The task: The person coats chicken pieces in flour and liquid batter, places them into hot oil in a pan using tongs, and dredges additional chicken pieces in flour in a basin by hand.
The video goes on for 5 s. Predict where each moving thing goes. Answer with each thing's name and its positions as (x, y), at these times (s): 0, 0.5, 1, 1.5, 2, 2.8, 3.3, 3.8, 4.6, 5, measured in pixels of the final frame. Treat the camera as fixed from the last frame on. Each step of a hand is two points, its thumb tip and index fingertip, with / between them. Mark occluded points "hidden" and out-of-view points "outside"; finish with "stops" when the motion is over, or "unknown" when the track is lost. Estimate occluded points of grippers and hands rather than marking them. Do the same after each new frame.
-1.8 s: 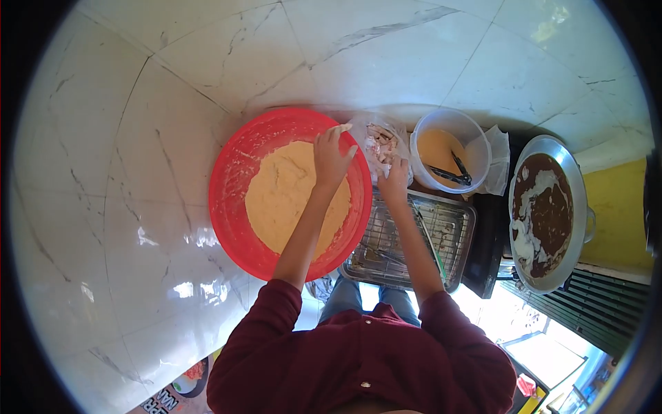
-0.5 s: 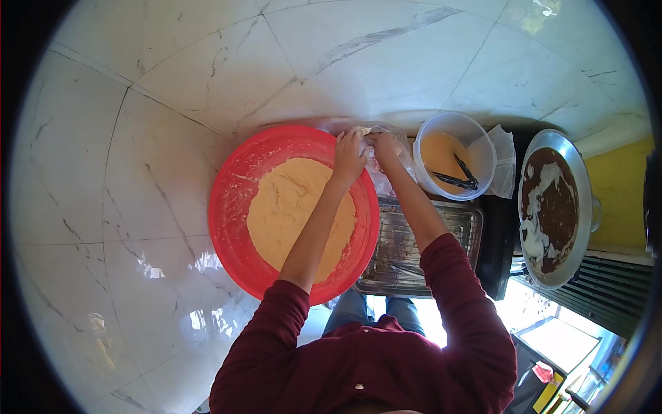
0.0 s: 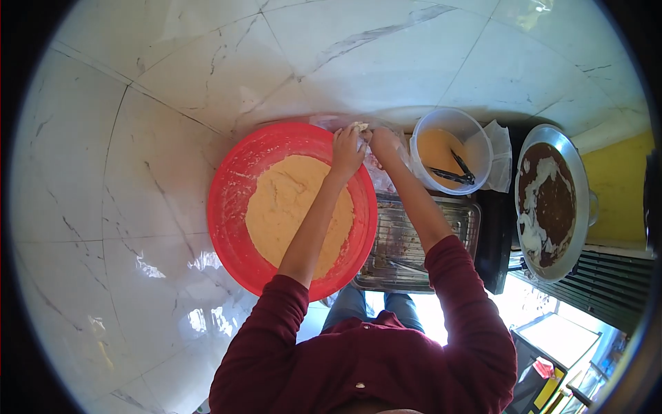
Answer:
raw chicken foot: hidden (385, 179) (399, 183) stops
left hand: (366, 145)/(363, 126) (365, 148)/(364, 133) (388, 175)/(386, 166) (386, 151)/(380, 144) (381, 156)/(378, 146) (378, 138)/(377, 138) (375, 137)/(373, 136) (374, 139)/(372, 137) (386, 149)/(383, 145) (385, 160)/(381, 154)
right hand: (368, 138)/(376, 141) (386, 187)/(397, 191) (403, 195)/(411, 199) (403, 194)/(410, 198) (403, 194)/(411, 199) (404, 192)/(411, 198) (403, 192)/(410, 196) (403, 191)/(409, 195) (405, 191)/(406, 197) (403, 190)/(401, 197)

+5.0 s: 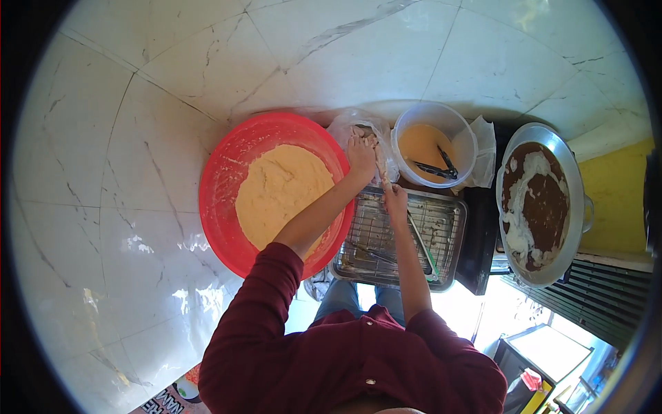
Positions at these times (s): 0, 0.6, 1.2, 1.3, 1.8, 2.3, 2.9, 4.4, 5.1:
raw chicken foot: (383, 174) (385, 181) (304, 211) (293, 215) (292, 201) (294, 229) hidden hidden hidden
raw chicken foot: (372, 145) (375, 156) (277, 219) (265, 228) (261, 217) (276, 242) hidden hidden hidden
left hand: (368, 152)/(365, 146) (370, 159)/(363, 146) (277, 231)/(273, 231) (263, 236)/(258, 237) (252, 221)/(254, 222) (268, 242)/(265, 242) (280, 246)/(278, 245) (286, 252)/(281, 250) (273, 249)/(271, 245)
right hand: (384, 181)/(382, 189) (385, 184)/(382, 188) (313, 217)/(320, 209) (303, 217)/(308, 212) (301, 200)/(299, 198) (302, 229)/(302, 229) (305, 229)/(307, 229) (310, 237)/(314, 234) (309, 235)/(313, 233)

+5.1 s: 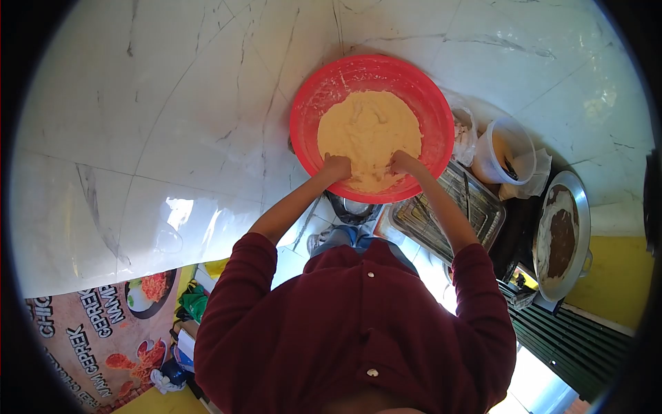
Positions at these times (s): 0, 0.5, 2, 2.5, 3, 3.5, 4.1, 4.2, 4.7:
left hand: (346, 172)/(345, 168) (349, 174)/(348, 173) (337, 157)/(342, 137) (348, 160)/(345, 156) (356, 160)/(353, 151) (355, 169)/(346, 161) (349, 150)/(340, 147) (347, 151)/(341, 147) (350, 161)/(340, 154)
right hand: (389, 172)/(393, 173) (384, 173)/(387, 171) (364, 141)/(363, 127) (375, 151)/(371, 143) (383, 159)/(378, 150) (389, 166)/(391, 157) (385, 153)/(390, 154) (390, 152)/(395, 148) (389, 166)/(392, 162)

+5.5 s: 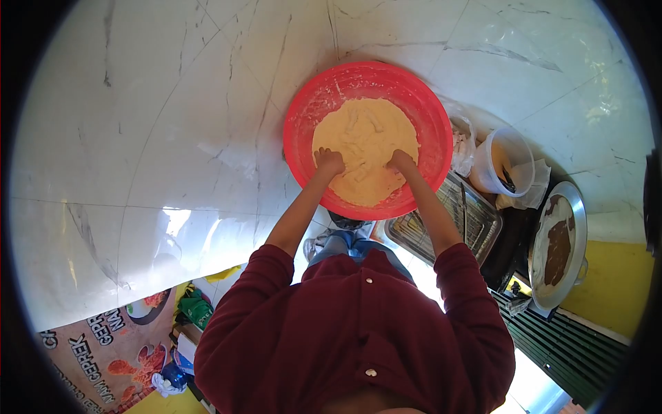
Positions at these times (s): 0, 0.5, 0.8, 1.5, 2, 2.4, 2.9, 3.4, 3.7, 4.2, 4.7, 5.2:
left hand: (343, 170)/(337, 163) (358, 180)/(350, 170) (342, 172)/(334, 163) (355, 181)/(350, 174) (351, 170)/(343, 164) (354, 179)/(346, 171) (346, 159)/(337, 154) (366, 165)/(356, 158) (345, 160)/(336, 152) (348, 164)/(343, 158) (346, 163)/(339, 154) (363, 165)/(351, 158)
right hand: (382, 172)/(392, 171) (366, 175)/(377, 169) (393, 173)/(401, 166) (378, 183)/(380, 183) (373, 172)/(380, 167) (365, 174)/(370, 176) (395, 163)/(400, 158) (382, 169)/(385, 165) (386, 163)/(392, 157) (364, 166)/(368, 162) (366, 156)/(378, 151) (396, 152)/(403, 147)

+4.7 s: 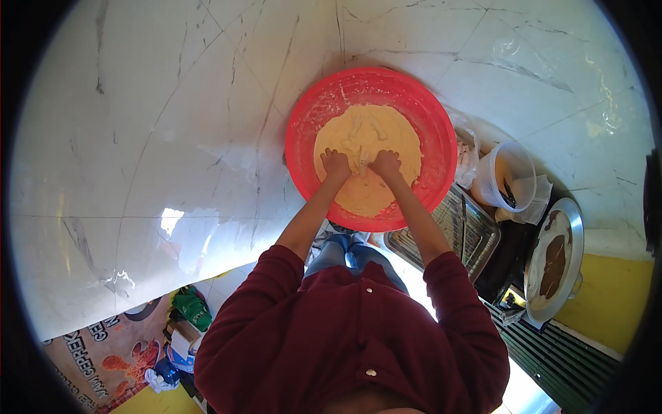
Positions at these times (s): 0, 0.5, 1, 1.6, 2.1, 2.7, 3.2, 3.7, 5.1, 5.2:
left hand: (348, 171)/(341, 162) (365, 174)/(353, 165) (333, 157)/(330, 152) (348, 184)/(346, 176) (358, 183)/(353, 172) (342, 182)/(338, 171) (349, 192)/(343, 182) (342, 180)/(340, 175) (359, 180)/(349, 169) (350, 175)/(341, 168)
right hand: (368, 165)/(380, 160) (398, 161)/(406, 156) (400, 153)/(405, 150) (382, 186)/(382, 182) (377, 188)/(386, 177) (384, 184)/(391, 170) (360, 195)/(372, 184) (396, 187)/(400, 177) (382, 186)/(389, 178) (391, 188)/(395, 179)

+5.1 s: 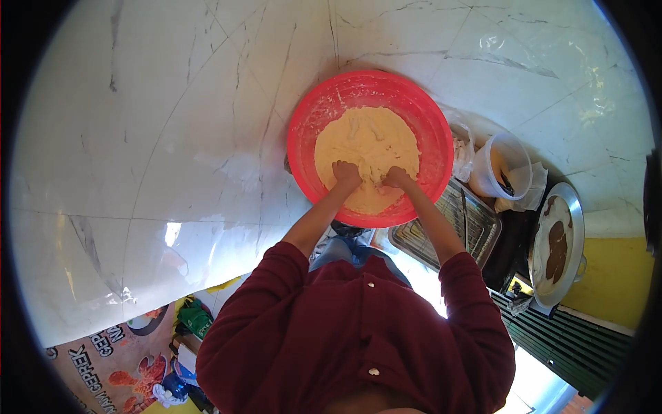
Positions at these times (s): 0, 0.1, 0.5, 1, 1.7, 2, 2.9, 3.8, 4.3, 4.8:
left hand: (360, 180)/(349, 170) (351, 176)/(342, 169) (339, 163)/(338, 161) (351, 190)/(346, 183) (354, 185)/(344, 173) (341, 180)/(337, 173) (354, 190)/(345, 182) (354, 177)/(352, 178) (355, 167)/(353, 162) (441, 182)/(444, 165)
right hand: (383, 185)/(389, 177) (391, 186)/(395, 177) (391, 166)/(392, 164) (388, 188)/(387, 181) (381, 179)/(386, 173) (390, 183)/(393, 177) (382, 187)/(387, 179) (400, 179)/(403, 181) (400, 173)/(403, 170) (511, 183)/(519, 178)

